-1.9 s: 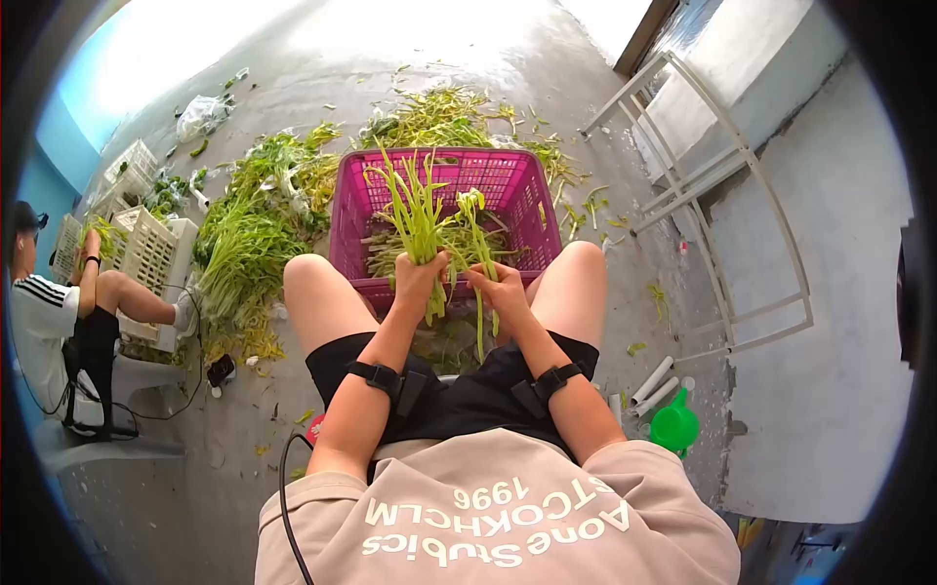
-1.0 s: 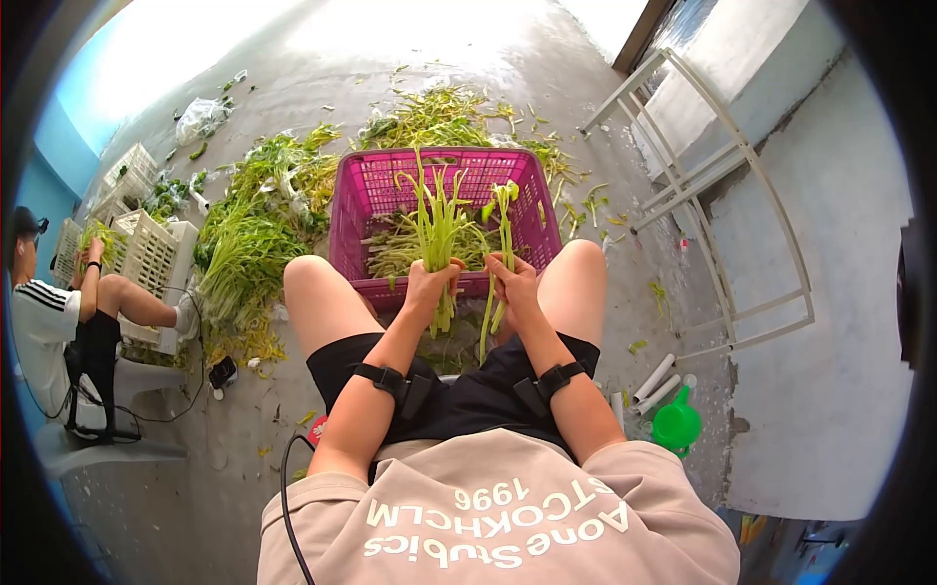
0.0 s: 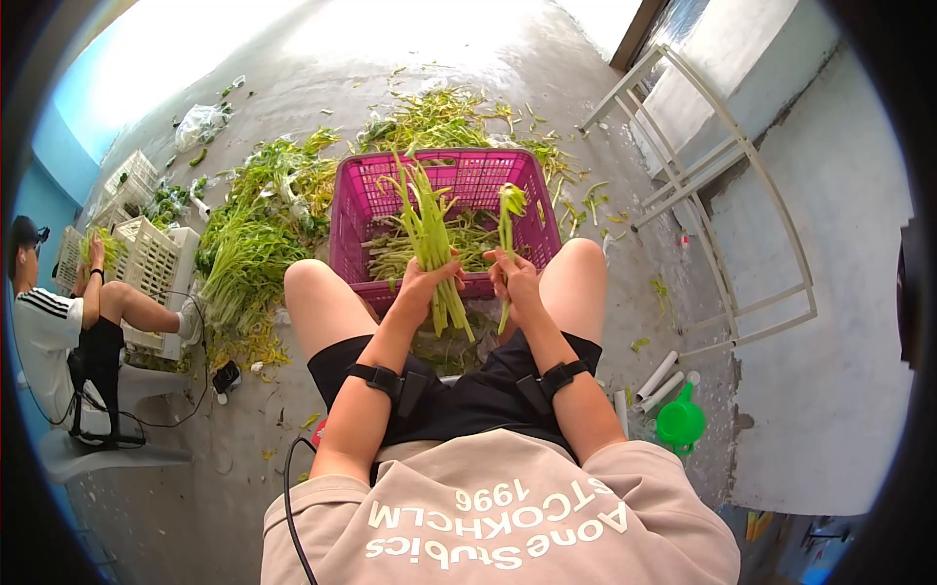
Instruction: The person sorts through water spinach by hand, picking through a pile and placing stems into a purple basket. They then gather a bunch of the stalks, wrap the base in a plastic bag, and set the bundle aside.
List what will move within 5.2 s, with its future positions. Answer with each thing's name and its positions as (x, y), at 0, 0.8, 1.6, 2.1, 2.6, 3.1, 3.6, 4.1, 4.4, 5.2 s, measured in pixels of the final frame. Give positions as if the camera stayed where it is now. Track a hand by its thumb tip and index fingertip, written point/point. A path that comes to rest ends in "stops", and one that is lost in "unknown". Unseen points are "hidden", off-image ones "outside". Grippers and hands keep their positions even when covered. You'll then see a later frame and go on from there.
bunch of water spinach stalks: (432, 246) (411, 242) (429, 250) (415, 244) (422, 239) (437, 257) (474, 272) (443, 254) (412, 241) (396, 240)
single water spinach stalk: (507, 256) (468, 272) (480, 271) (484, 272) (484, 271) (511, 265) (528, 261) (516, 260) (478, 264) (462, 285)
left hand: (460, 264)/(459, 260) (441, 253)/(436, 251) (456, 262)/(451, 260) (445, 257)/(441, 253) (445, 263)/(441, 257) (453, 284)/(447, 283) (487, 300)/(485, 297) (461, 273)/(460, 268) (442, 253)/(439, 248) (426, 244)/(421, 241)
right hand: (500, 251)/(487, 257) (461, 275)/(455, 287) (462, 274)/(461, 271) (466, 270)/(466, 270) (466, 271)/(465, 273) (497, 253)/(494, 253) (520, 246)/(516, 240) (515, 242)/(500, 245) (479, 260)/(469, 267) (454, 290)/(457, 285)

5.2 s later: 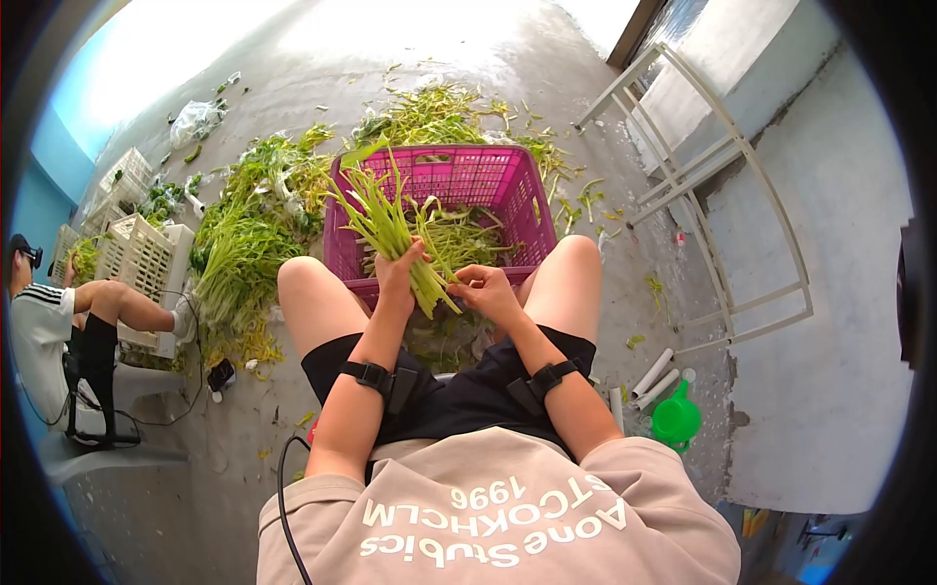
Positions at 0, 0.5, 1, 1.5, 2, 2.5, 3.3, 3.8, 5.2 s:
bunch of water spinach stalks: (391, 237) (391, 236) (392, 235) (400, 233) (410, 233) (427, 252) (381, 230) (382, 229) (370, 226)
single water spinach stalk: (457, 282) (460, 274) (461, 273) (463, 273) (464, 272) (510, 259) (470, 263) (464, 266) (463, 270)
left hand: (421, 241)/(416, 238) (422, 244)/(416, 237) (425, 247)/(420, 240) (430, 251)/(427, 246) (427, 253)/(423, 248) (443, 276)/(439, 271) (414, 237)/(411, 236) (415, 239)/(412, 237) (402, 233)/(398, 229)
right hand: (449, 288)/(452, 282) (453, 279)/(453, 278) (456, 277)/(453, 278) (458, 275)/(455, 279) (460, 273)/(456, 278) (510, 246)/(495, 248) (470, 264)/(463, 269) (463, 272)/(458, 276) (468, 266)/(451, 277)

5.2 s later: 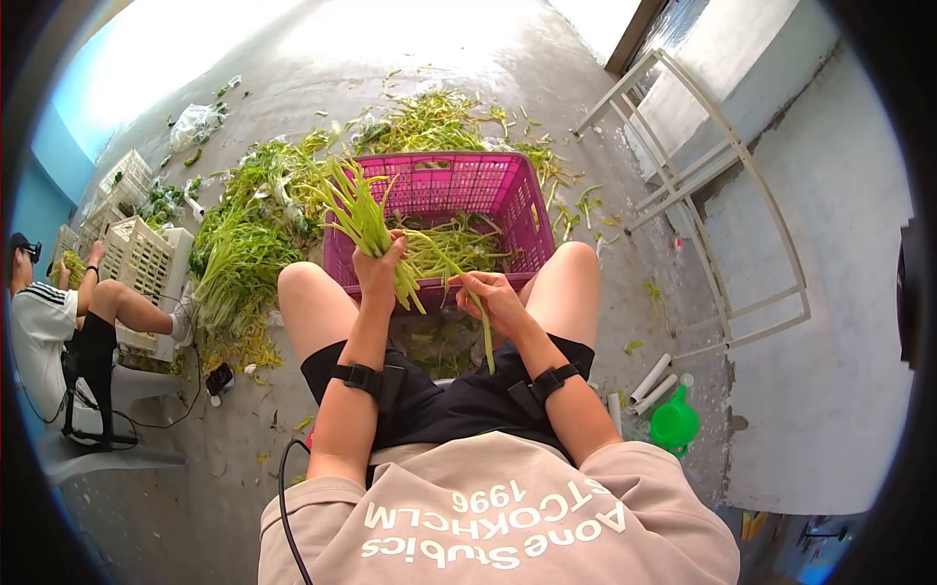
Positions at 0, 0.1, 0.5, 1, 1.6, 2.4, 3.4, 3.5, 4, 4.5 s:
bunch of water spinach stalks: (370, 233) (371, 232) (355, 238) (433, 258) (447, 265) (406, 254) (409, 257) (413, 257) (370, 242) (375, 214)
single water spinach stalk: (463, 276) (463, 276) (478, 273) (493, 268) (478, 274) hidden hidden hidden hidden hidden
left hand: (402, 239)/(398, 236) (400, 241)/(397, 237) (385, 245)/(383, 242) (453, 271)/(448, 271) (461, 277)/(461, 274) (442, 261)/(427, 249) (444, 265)/(436, 258) (449, 261)/(442, 254) (392, 239)/(388, 235) (392, 211)/(390, 208)
right hand: (467, 273)/(451, 283) (466, 273)/(450, 284) (481, 267)/(464, 276) (503, 250)/(490, 250) (486, 259)/(484, 257) (485, 270)/(462, 273) (477, 278)/(454, 277) (474, 278)/(450, 278) (550, 250)/(534, 250) (591, 231)/(580, 231)

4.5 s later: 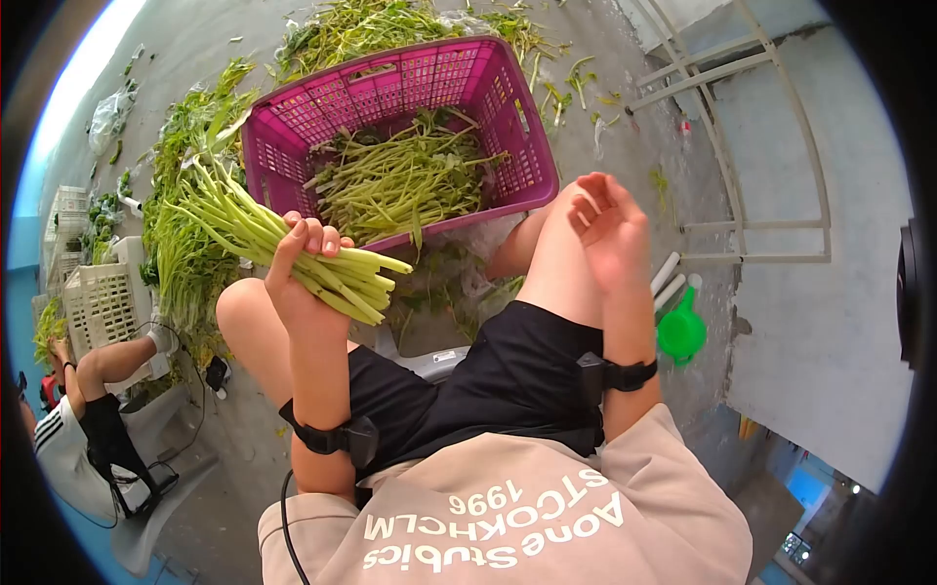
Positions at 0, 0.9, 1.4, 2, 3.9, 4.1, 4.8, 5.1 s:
bunch of water spinach stalks: (275, 243) (307, 224) (314, 236) (321, 215) (338, 179) (336, 198) (333, 262) (350, 256)
clear plastic bag: (477, 249) hidden hidden hidden hidden hidden (463, 298) (481, 306)
left hand: (299, 228)/(296, 220) (338, 214)/(336, 213) (351, 228)/(348, 226) (352, 212)/(352, 211) (456, 96)/(443, 79) (423, 10)/outside (370, 260)/(365, 246) (385, 251)/(379, 240)
right hand: (616, 181)/(598, 179) (488, 262)/(497, 257) (467, 302)/(473, 303) (503, 330)/(501, 325) (486, 235)/(463, 238) (489, 113)/(454, 111) (472, 299)/(456, 296) (464, 281)/(448, 286)

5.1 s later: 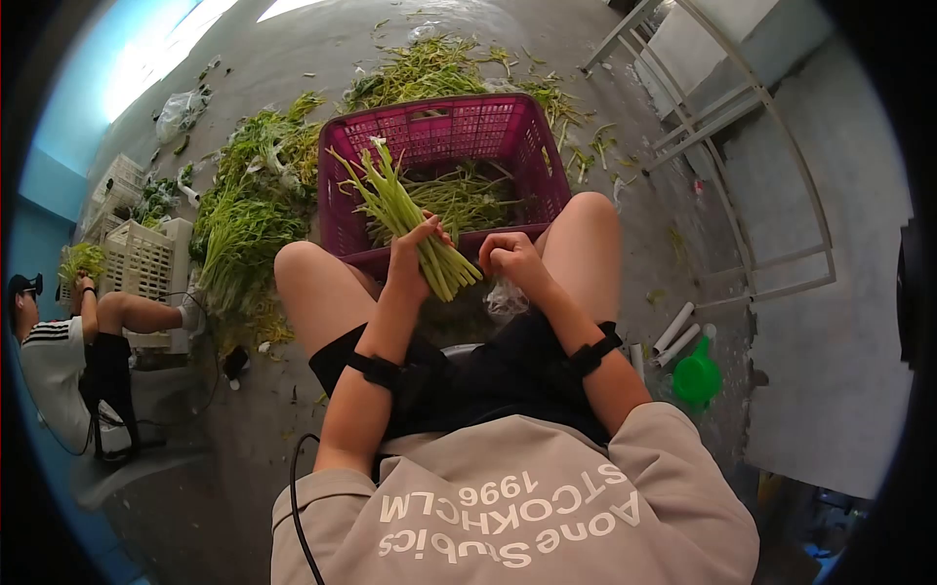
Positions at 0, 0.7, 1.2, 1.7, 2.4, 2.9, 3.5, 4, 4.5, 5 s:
bunch of water spinach stalks: (406, 222) (419, 185) hidden hidden (548, 212) (550, 209) (516, 215) (527, 216) (520, 215) (509, 210)
clear plastic bag: (505, 300) hidden hidden hidden (524, 278) (521, 279) (516, 287) (515, 289) (497, 296) (494, 297)
left hand: (434, 221)/(430, 216) (394, 2)/outside (423, 55)/(420, 40) (448, 86)/(438, 63) (484, 250)/(483, 236) (472, 241)/(472, 233) (455, 249)/(457, 244) (470, 255)/(474, 250) (467, 249)/(469, 256) (467, 265)/(457, 266)
right hand: (493, 260)/(479, 262) (484, 181)/(480, 180) (561, 43)/(552, 42) outside (520, 221)/(517, 211) (516, 229)/(511, 216) (491, 231)/(488, 232) (497, 237)/(498, 234) (484, 246)/(490, 243) (485, 251)/(491, 247)

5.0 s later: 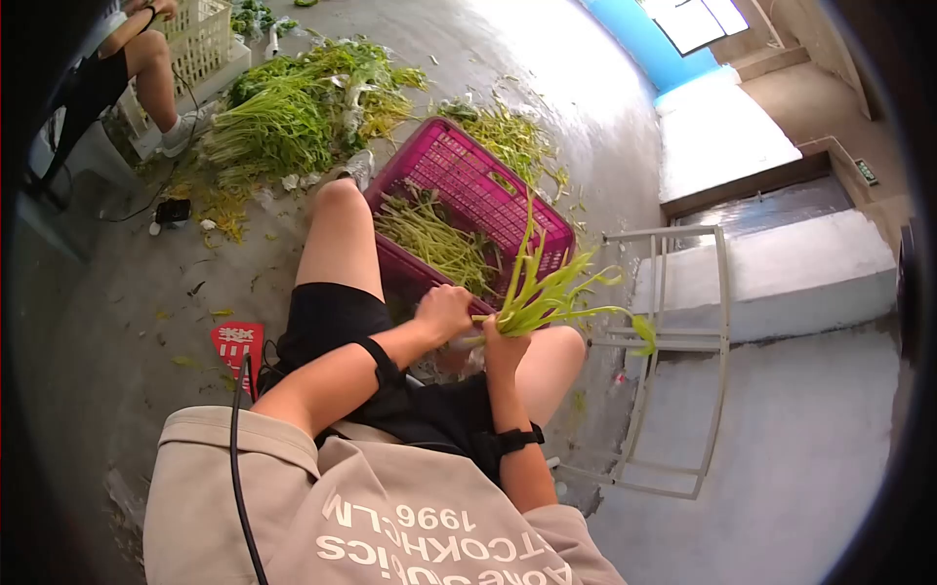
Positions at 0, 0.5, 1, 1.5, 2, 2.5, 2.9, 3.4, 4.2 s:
bunch of water spinach stalks: (533, 304) (531, 312) (530, 311) (532, 317) (537, 317) (541, 320) (540, 319) (540, 319) (550, 324)
clear plastic bag: (471, 355) (490, 367) (493, 365) (491, 361) (499, 358) stops
few water spinach stalks: hidden hidden (483, 266) (501, 304) (483, 260) (494, 274) (495, 270) (502, 288) (490, 288)
left hand: (464, 316)/(455, 311) (488, 316)/(486, 314) (461, 303)/(463, 306) (488, 332)/(482, 326) (486, 305)/(482, 305) (484, 309)/(485, 314) (485, 306)/(485, 314) (481, 312)/(477, 310) (479, 304)/(451, 310)
right hand: (492, 318)/(498, 319) (498, 320)/(497, 317) (503, 313)/(501, 314) (509, 309)/(502, 314) (516, 309)/(508, 308) (525, 311)/(516, 306) (523, 312)/(515, 307) (519, 313)/(512, 309) (532, 315)/(524, 313)

